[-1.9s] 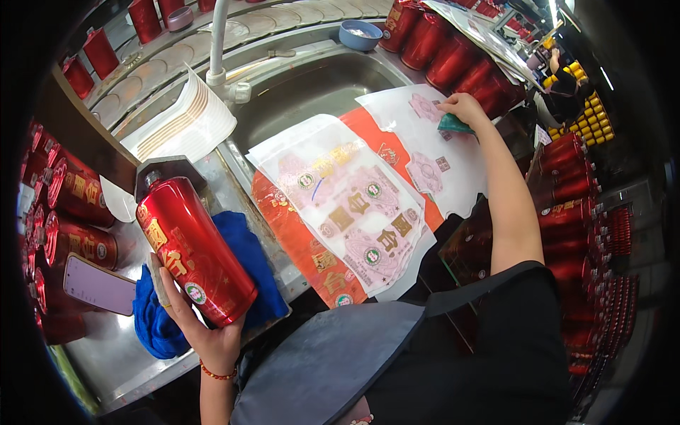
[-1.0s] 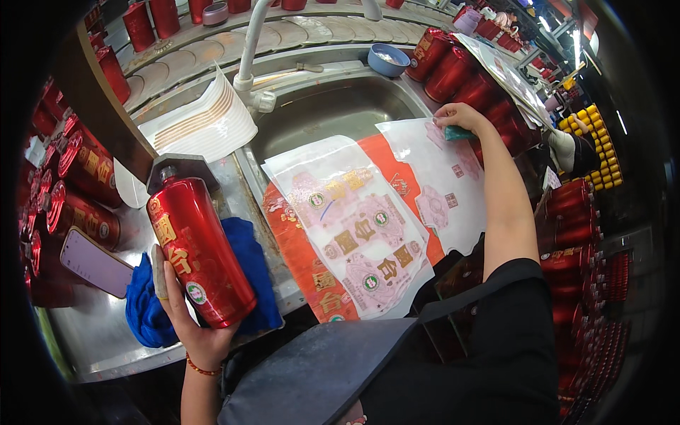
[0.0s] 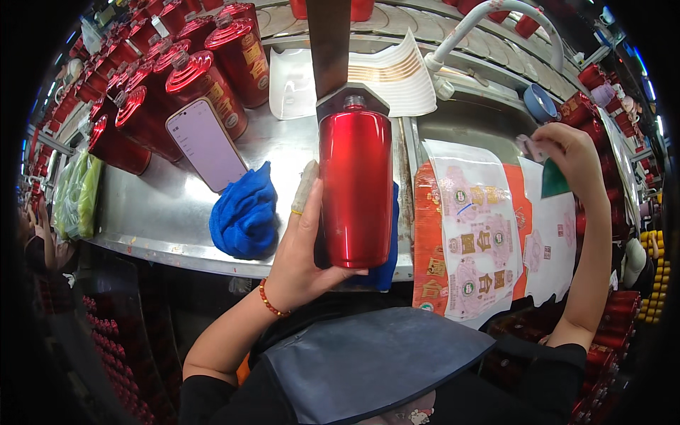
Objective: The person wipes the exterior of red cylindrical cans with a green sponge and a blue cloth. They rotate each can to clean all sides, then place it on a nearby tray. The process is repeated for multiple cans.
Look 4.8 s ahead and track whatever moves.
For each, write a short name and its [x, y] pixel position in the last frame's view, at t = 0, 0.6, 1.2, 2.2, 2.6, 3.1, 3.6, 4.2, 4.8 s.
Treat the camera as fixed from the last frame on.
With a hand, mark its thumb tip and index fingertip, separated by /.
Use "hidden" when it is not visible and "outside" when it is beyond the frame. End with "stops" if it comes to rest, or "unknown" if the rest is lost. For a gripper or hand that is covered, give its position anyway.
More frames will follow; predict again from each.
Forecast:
green scraper: [554, 178] [443, 276] [422, 201] [419, 266] [415, 257] [414, 252] [418, 244] [420, 242] [420, 176]
translucent decal with gold print: [530, 148] [360, 260] [372, 182] [366, 195] [364, 196] [365, 197] [361, 197] [364, 195] [367, 199]
left hand: [365, 268]/[322, 174] [359, 264]/[323, 163] [382, 201]/[348, 146] [364, 214]/[328, 146] [355, 186]/[346, 146] [364, 168]/[357, 150] [364, 162]/[359, 153] [336, 190]/[332, 149] [357, 267]/[319, 161]
right hand: [545, 145]/[543, 139] [398, 233]/[387, 222] [379, 160]/[383, 144] [375, 229]/[387, 160] [379, 206]/[380, 164] [382, 198]/[379, 164] [391, 193]/[381, 171] [390, 194]/[379, 170] [415, 175]/[412, 138]

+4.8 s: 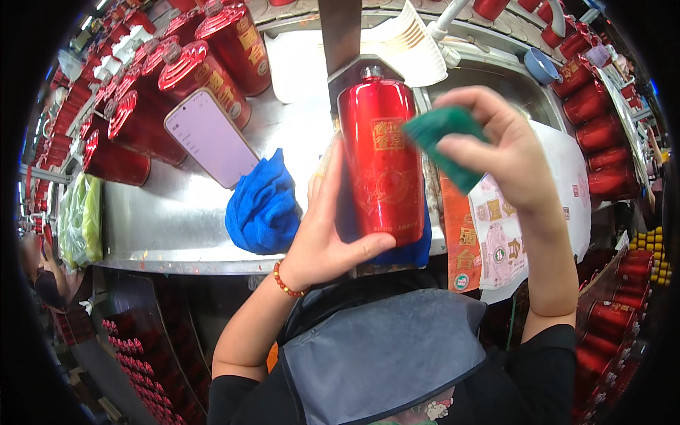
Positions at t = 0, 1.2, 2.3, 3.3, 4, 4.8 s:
red glossy bottle: [384, 159] [384, 162] [389, 161] [374, 159] [401, 169] [412, 168]
green scraper: [448, 143] [404, 209] [403, 266] [442, 170] [416, 45] [378, 55]
translucent decal with gold print: [392, 173] [409, 169] [409, 174] [381, 171] [382, 187] [396, 183]
left hand: [390, 245]/[338, 140] [400, 234]/[345, 136] [399, 234]/[340, 139] [401, 240]/[388, 164] [400, 244]/[364, 165] [406, 250]/[374, 168]
right hand: [444, 143]/[434, 106] [434, 224]/[417, 204] [426, 266]/[407, 258] [440, 187]/[439, 164] [362, 21]/[380, 25] [358, 47]/[364, 44]

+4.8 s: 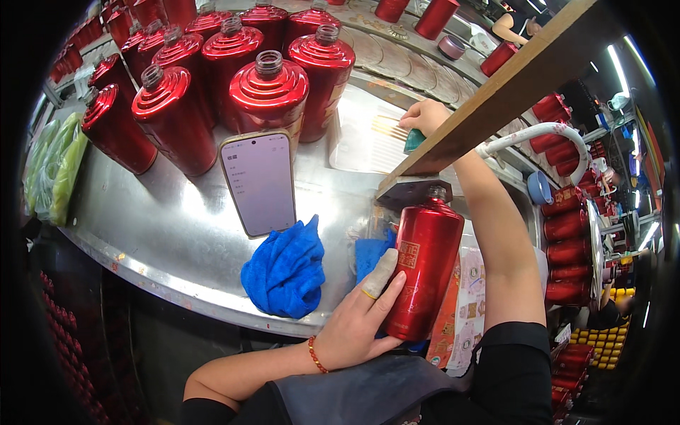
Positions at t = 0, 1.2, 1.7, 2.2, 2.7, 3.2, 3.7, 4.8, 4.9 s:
green scraper: [414, 140] [558, 343] [526, 375] [527, 377] [459, 392] [452, 369] [450, 353] stops
thin gold strip: [389, 120] [513, 321] [509, 355] [476, 368] [427, 339] [414, 342] [404, 324] [416, 328] [415, 329]
left hand: [402, 334]/[408, 271] [486, 350]/[519, 245] [455, 378]/[487, 329] [409, 368]/[437, 353] [391, 372]/[420, 360] [392, 343]/[390, 350] [361, 314]/[358, 314] [393, 327]/[381, 259] [393, 327]/[381, 259]
right hand: [401, 126]/[405, 124] [546, 300]/[544, 288] [518, 352]/[518, 339] [529, 367]/[525, 344] [435, 383]/[443, 350] [432, 342]/[433, 342] [433, 320]/[437, 323] [436, 328]/[438, 332] [435, 328]/[437, 332]

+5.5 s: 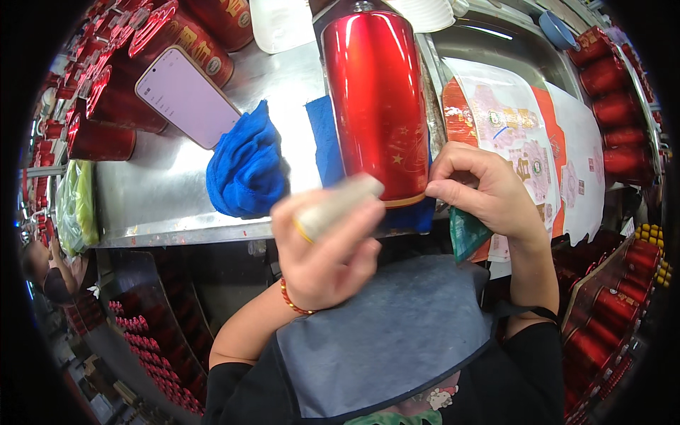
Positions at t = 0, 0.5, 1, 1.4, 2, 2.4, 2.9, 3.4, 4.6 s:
thin gold strip: [404, 201] [388, 204] [394, 203] [388, 205] [389, 203] [390, 203] [387, 205] [402, 202] [387, 203]
left hand: [361, 235]/[372, 200] [344, 229]/[343, 201] [379, 193]/[347, 115] [378, 203]/[334, 120] [392, 206]/[328, 119] [402, 203]/[330, 106] [397, 211]/[343, 113] [382, 198]/[329, 109] [387, 207]/[333, 116]
right hand: [430, 191]/[440, 192] [429, 193]/[441, 195] [432, 200]/[447, 198] [424, 196]/[443, 195] [431, 197]/[447, 197] [434, 196]/[447, 195] [426, 201]/[442, 196] [441, 201]/[449, 199] [428, 200]/[440, 199]

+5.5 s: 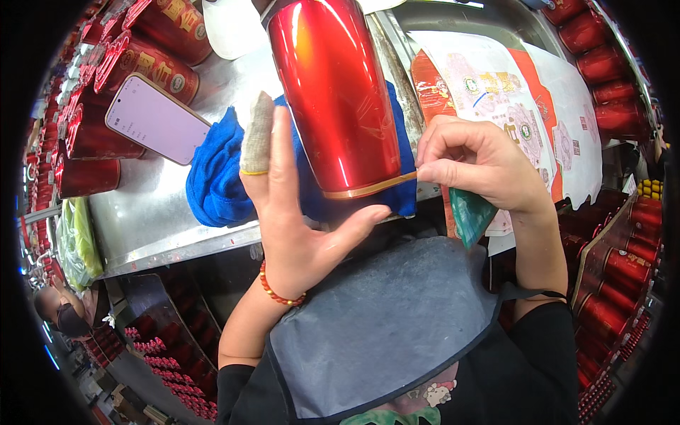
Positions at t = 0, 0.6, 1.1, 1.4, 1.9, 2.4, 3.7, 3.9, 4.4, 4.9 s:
green scraper: [471, 215] [456, 218] [450, 220] [457, 227] [458, 227] [459, 218] [454, 222] [454, 222] [449, 213] [441, 223]
translucent decal with gold print: hidden [370, 103] [369, 103] [370, 103] [369, 104] [368, 104] [341, 107] [338, 108] [300, 112] [299, 114]
left hand: [377, 205]/[283, 105] [353, 185]/[294, 106] [371, 204]/[306, 118] [373, 194]/[324, 108] [374, 200]/[319, 114] [371, 199]/[313, 115] [376, 206]/[301, 114] [373, 193]/[309, 102] [348, 190]/[286, 110] [355, 186]/[283, 109]
right hand: [422, 177]/[431, 178] [407, 181]/[420, 176] [408, 175]/[424, 175] [409, 180]/[423, 177] [411, 181]/[408, 169] [412, 189]/[416, 181] [402, 180]/[408, 183] [403, 179]/[409, 180] [395, 170]/[384, 120] [378, 187]/[378, 117]

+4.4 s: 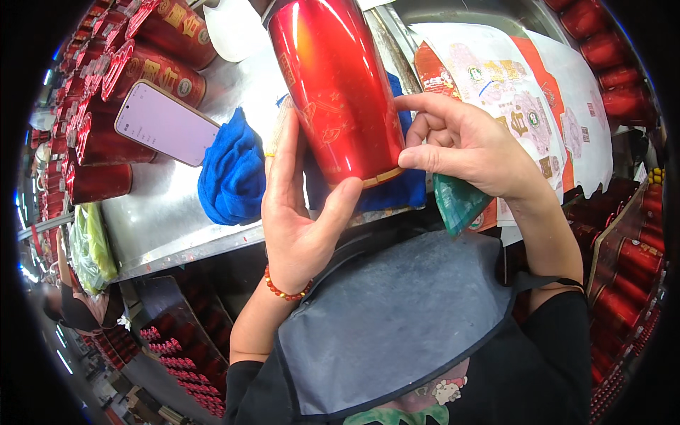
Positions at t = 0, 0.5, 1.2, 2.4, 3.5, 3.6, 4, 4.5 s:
thin gold strip: [379, 177] [374, 183] [375, 181] [371, 183] [365, 181] [386, 176] [376, 181] [376, 180]
left hand: [357, 183]/[292, 107] [364, 179]/[290, 107] [359, 180]/[293, 106] [347, 181]/[285, 113] [374, 214]/[394, 200] [365, 210]/[366, 178] [359, 180]/[290, 114] [358, 181]/[289, 116]
right hand: [404, 162]/[391, 113] [386, 179]/[385, 111] [393, 177]/[389, 110] [394, 175]/[386, 111] [389, 158]/[383, 112] stops

